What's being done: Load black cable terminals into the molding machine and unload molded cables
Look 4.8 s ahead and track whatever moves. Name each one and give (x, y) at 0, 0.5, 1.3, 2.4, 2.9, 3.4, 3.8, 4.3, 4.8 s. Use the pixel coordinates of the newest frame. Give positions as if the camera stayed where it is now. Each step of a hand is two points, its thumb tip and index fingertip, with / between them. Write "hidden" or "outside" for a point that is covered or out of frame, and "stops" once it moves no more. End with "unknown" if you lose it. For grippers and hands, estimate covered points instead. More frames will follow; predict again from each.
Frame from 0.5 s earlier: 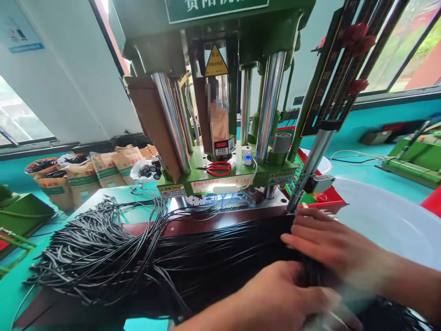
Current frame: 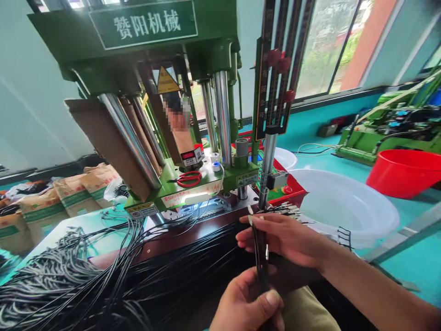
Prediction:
dark metal fixture bar: (215, 216) (215, 216) (217, 219) (263, 250) (248, 249) (247, 249) (261, 246) (252, 252) (251, 254)
bunch of black cables with terminals: (263, 271) (249, 258) (244, 280) (229, 290) (233, 286) (234, 288) (234, 285) (239, 285) (237, 286)
left hand: (280, 295)/(276, 272) (246, 247)/(244, 253) (250, 267)/(247, 267) (245, 272)/(244, 275) (256, 271)/(250, 281) (253, 271)/(251, 283) (244, 274)/(244, 268) (251, 268)/(249, 265) (256, 266)/(251, 278)
right hand: (255, 219)/(244, 224) (243, 224)/(238, 228) (218, 223)/(221, 232) (269, 255)/(258, 246) (255, 253)/(246, 244) (253, 258)/(245, 246) (267, 254)/(257, 245) (262, 257)/(252, 248) (260, 258)/(250, 251)

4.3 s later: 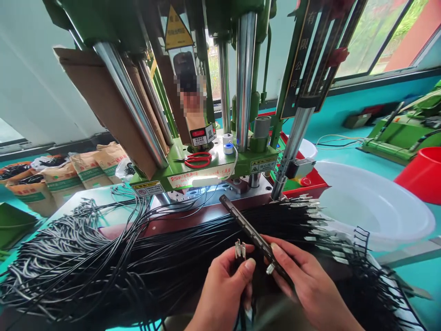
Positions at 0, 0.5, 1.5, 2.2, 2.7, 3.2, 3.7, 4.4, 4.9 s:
dark metal fixture bar: (256, 240) (254, 242) (258, 244) (256, 246) (263, 244) (264, 251) stops
bunch of black cables with terminals: (243, 273) (241, 274) (236, 274) (246, 278) (247, 282) (255, 288) stops
left hand: (258, 258)/(254, 254) (263, 257)/(256, 267) (242, 248)/(246, 253) (258, 258)/(256, 267) (244, 250)/(246, 252) (256, 256)/(251, 264) (254, 250)/(252, 257) (248, 246)/(249, 255) (247, 241)/(249, 254)
right hand: (272, 248)/(259, 237) (270, 249)/(256, 240) (278, 252)/(265, 241) (274, 256)/(259, 244) (281, 255)/(265, 240) (282, 258)/(264, 245) (282, 259)/(263, 247) (290, 256)/(270, 247) (285, 260)/(266, 249)

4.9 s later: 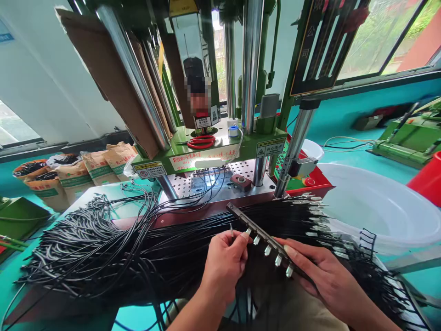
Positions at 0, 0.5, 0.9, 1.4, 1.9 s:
dark metal fixture bar: (267, 239) (274, 240) (269, 243) (266, 247) (260, 261)
bunch of black cables with terminals: (256, 274) (262, 273) (261, 275) (259, 279) (265, 303)
left hand: (250, 232)/(252, 245) (240, 234)/(237, 232) (241, 233)/(237, 245) (243, 237)/(238, 246) (221, 269)/(227, 251)
right hand: (285, 250)/(268, 241) (295, 248)/(278, 239) (289, 249)/(273, 243) (284, 257)/(267, 247) (290, 273)/(283, 270)

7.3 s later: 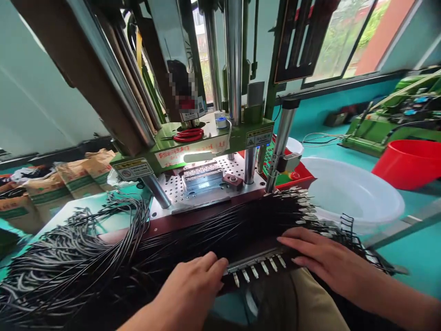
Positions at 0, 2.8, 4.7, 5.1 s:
bunch of black cables with terminals: (260, 294) (201, 214) (211, 207) (214, 206)
left hand: (219, 289)/(230, 279) (190, 189)/(194, 174) (203, 177)/(206, 175) (208, 177)/(210, 173)
right hand: (298, 256)/(278, 242) (194, 183)/(196, 179) (205, 179)/(207, 176) (211, 178)/(212, 174)

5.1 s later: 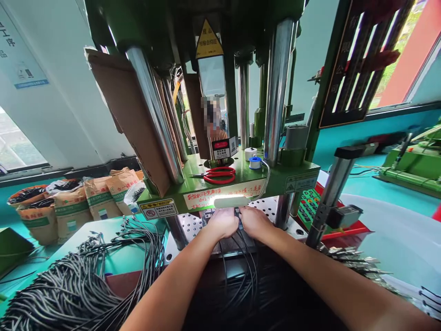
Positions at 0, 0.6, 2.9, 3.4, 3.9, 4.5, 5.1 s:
bunch of black cables with terminals: (240, 253) (240, 253) (241, 261) (241, 261) (241, 261) (216, 273) (196, 267)
left hand: (236, 216)/(236, 209) (226, 219)/(226, 208) unknown

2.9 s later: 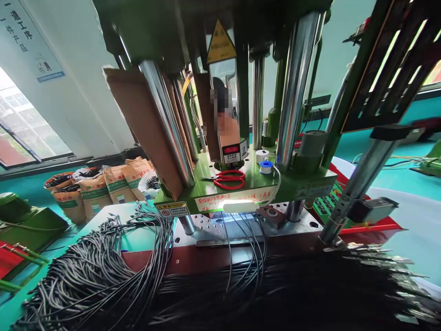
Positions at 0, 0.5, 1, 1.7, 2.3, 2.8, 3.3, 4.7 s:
bunch of black cables with terminals: (248, 248) (248, 248) (248, 248) (220, 258) (199, 251) stops

